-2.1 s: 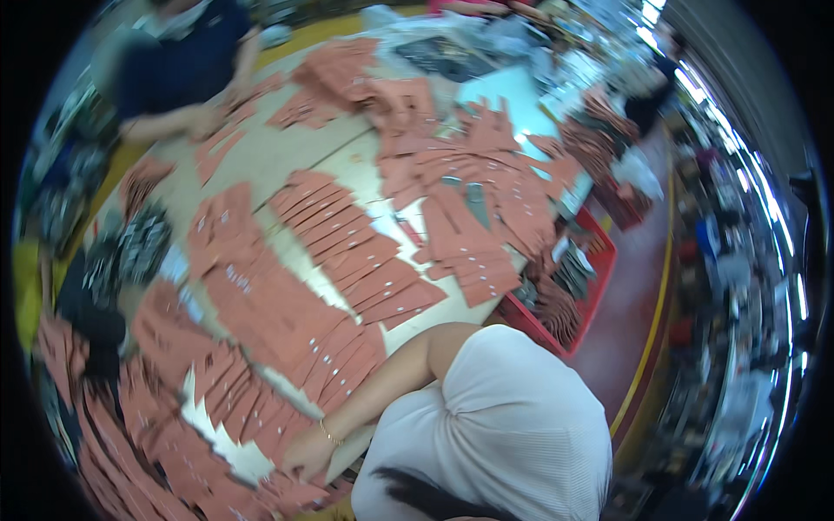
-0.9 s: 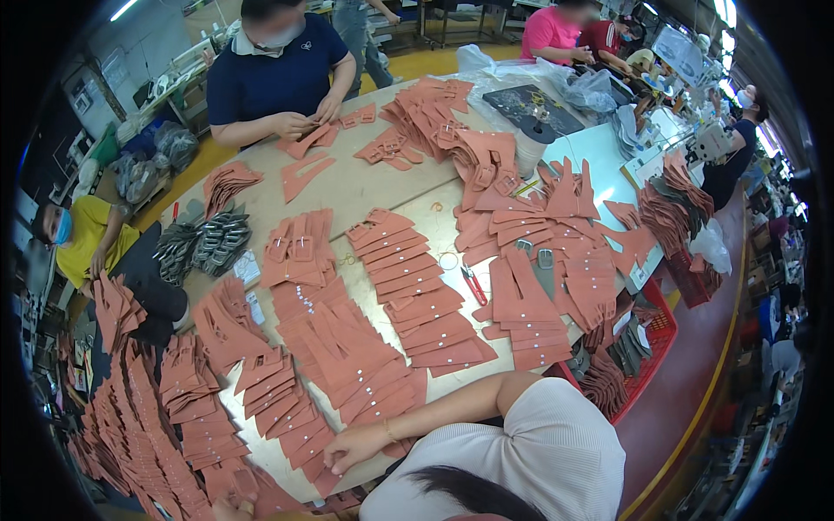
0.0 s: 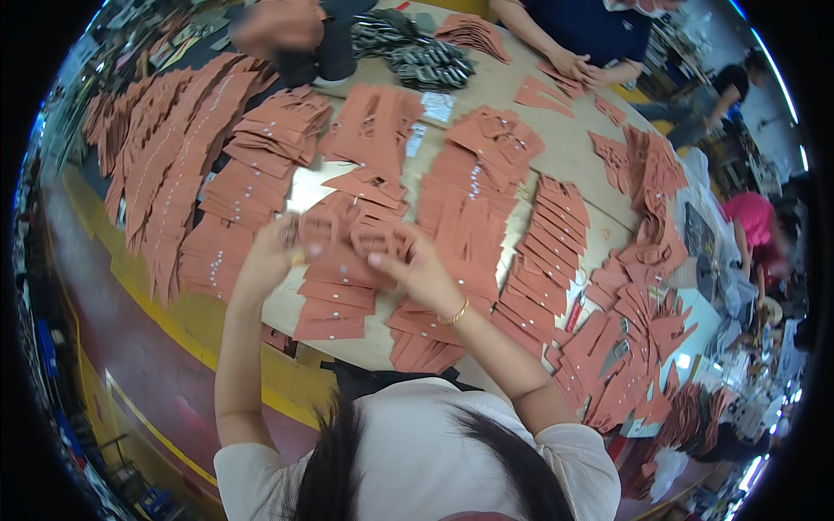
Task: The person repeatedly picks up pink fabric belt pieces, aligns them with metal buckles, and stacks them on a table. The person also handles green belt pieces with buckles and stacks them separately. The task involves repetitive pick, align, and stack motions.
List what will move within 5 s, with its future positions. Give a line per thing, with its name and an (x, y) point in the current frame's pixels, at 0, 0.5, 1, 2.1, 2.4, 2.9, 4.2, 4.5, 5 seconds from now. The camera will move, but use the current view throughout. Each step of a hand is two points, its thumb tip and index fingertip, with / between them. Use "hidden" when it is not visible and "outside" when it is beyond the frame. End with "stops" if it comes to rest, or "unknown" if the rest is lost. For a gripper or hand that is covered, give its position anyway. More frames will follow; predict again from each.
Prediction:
stack of pink belt pieces with buckles: (371, 137) (371, 137) (379, 129) (367, 124) (374, 95) (381, 108) (601, 189) (552, 147) (534, 120)
pair of pink belt pieces with buckles: (345, 241) (367, 143) hidden hidden hidden hidden hidden hidden hidden
left hand: (319, 252)/(321, 219) (330, 156)/(336, 156) (367, 149)/(348, 148) (336, 153)/(328, 145) (346, 129)/(337, 122) (347, 138)/(349, 138) (533, 157)/(552, 154) (468, 131)/(493, 130) (509, 72)/(517, 70)
right hand: (372, 255)/(369, 229) (382, 159)/(406, 139) (419, 112)/(415, 126) (372, 113)/(377, 98) (394, 86)/(398, 73) (410, 104)/(405, 99) (638, 240)/(627, 220) (582, 208)/(601, 200) (503, 198)/(525, 177)

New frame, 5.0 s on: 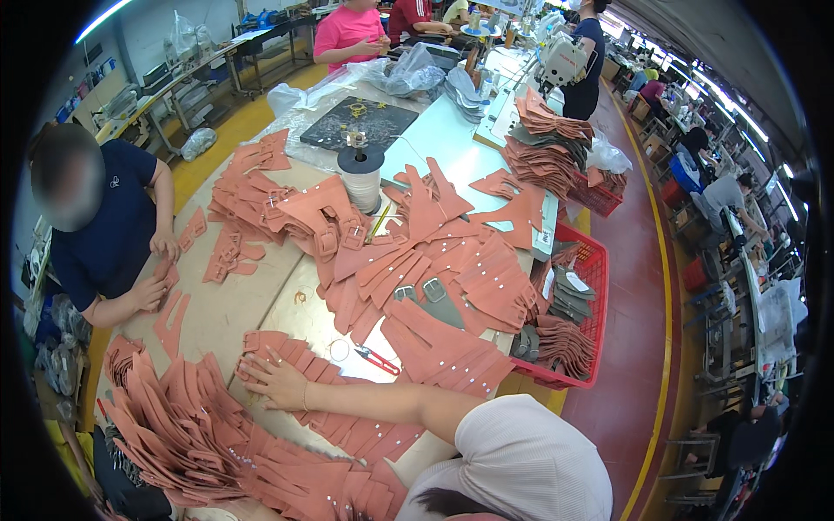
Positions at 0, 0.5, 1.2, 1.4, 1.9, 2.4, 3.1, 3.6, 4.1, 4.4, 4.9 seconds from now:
stack of pink belt pieces with buckles: (176, 423) (187, 401) (253, 257) (272, 274) (265, 265) (269, 260) (266, 255) (259, 279) stops
left hand: (142, 435)/(139, 409) (188, 437)/(182, 418) (229, 290)/(235, 277) (251, 292)/(254, 283) (249, 283)/(251, 276) (257, 282)/(259, 273) (232, 299)/(197, 295) (266, 483)/(250, 467) (334, 476)/(305, 472) stops
right hand: (261, 408)/(242, 381) (244, 388)/(242, 398) (283, 216)/(257, 230) (287, 233)/(273, 242) (290, 228)/(279, 233) (284, 252)/(292, 233) (260, 305)/(239, 286) (254, 301)/(238, 286) (703, 508)/(700, 512) (709, 491)/(708, 498) (692, 479)/(692, 493)

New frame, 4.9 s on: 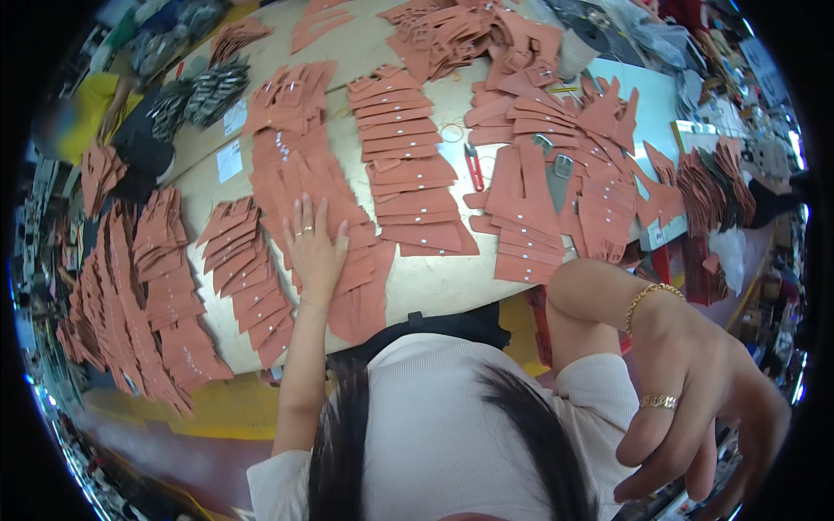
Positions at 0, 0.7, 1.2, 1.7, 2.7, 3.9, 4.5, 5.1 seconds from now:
left hand: (343, 224)/(323, 199) (307, 242)/(281, 218) (275, 236)/(253, 217) (267, 174)/(271, 163) (248, 134)/(270, 133) (269, 126)/(275, 128) (279, 116)/(293, 118) (284, 110)/(296, 111)
right hand: (695, 481)/(694, 493) (363, 220)/(347, 180) (318, 266)/(297, 233) (319, 267)/(298, 234) unknown

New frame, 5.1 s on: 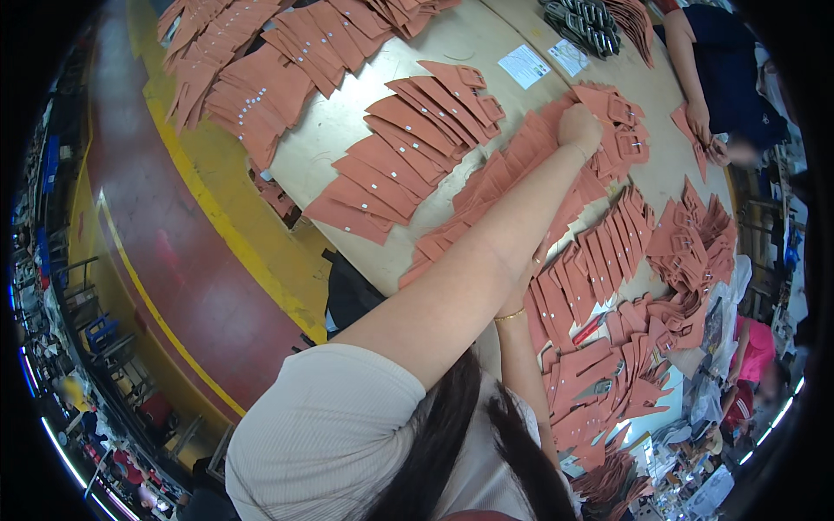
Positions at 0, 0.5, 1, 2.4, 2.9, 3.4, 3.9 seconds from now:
left hand: (594, 117)/(593, 128) (586, 113)/(581, 117) (579, 105)/(572, 109) (541, 75)/(539, 83) (477, 116)/(477, 122) (465, 127)/(463, 137) (456, 175)/(450, 187)
right hand: (476, 249)/(501, 216) (468, 240)/(493, 211) (463, 236)/(493, 208) (651, 501)/(671, 482) outside outside outside

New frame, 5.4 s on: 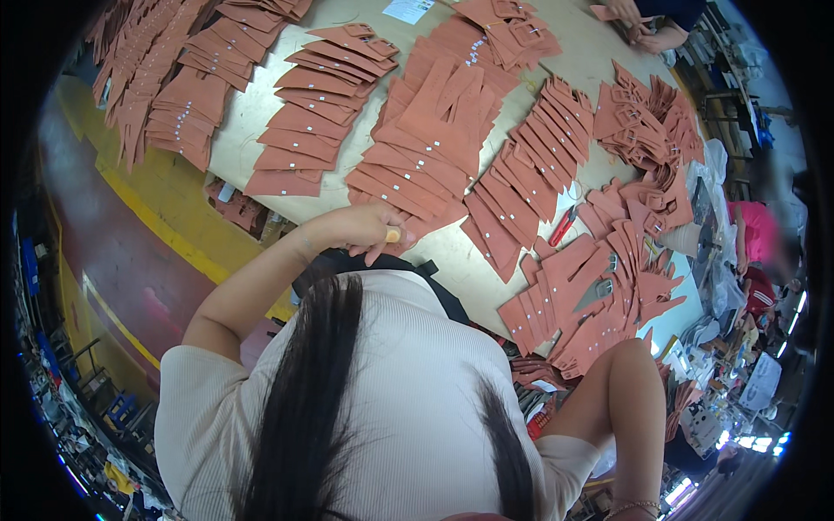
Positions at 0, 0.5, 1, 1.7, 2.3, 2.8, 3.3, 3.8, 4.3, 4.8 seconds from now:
left hand: (413, 236)/(399, 248) (397, 205)/(385, 220) (398, 234)/(380, 248) (397, 247)/(389, 257) (398, 260)/(389, 260) (458, 170)/(475, 125) (456, 127)/(458, 100) outside outside outside
right hand: outside outside outside outside outside (499, 184)/(523, 158) (482, 189)/(503, 167) (475, 194)/(497, 171) (471, 202)/(491, 180) (473, 201)/(490, 181)

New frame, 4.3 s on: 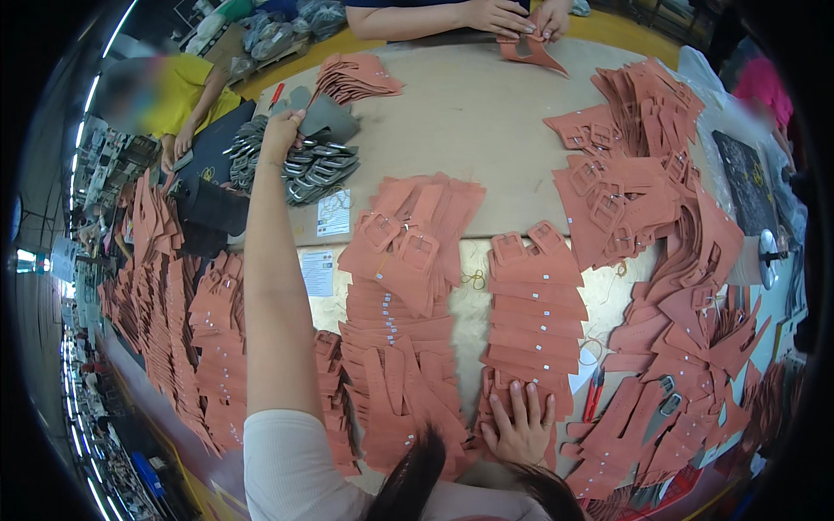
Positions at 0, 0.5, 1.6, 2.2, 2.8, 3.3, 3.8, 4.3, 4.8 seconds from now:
stack of green belt pieces with buckles: (317, 159) (319, 161) (321, 164) (316, 169) (297, 220) (291, 225) (292, 223) (302, 217) (301, 227)
left hand: (303, 109)/(307, 119) (316, 135)/(319, 131) (310, 148)/(299, 134) (360, 149)/(340, 135) (270, 256)/(266, 236) (266, 281)/(280, 275) (274, 261)/(282, 254) (270, 228)/(274, 224) (267, 216)/(269, 210)
right hand: (487, 424)/(495, 397) (488, 423)/(496, 397) (492, 420)/(499, 393) (493, 420)/(502, 393) (498, 413)/(506, 386) (493, 406)/(495, 384) (332, 252)/(324, 230) (323, 218)/(327, 171) (311, 249)/(347, 213)

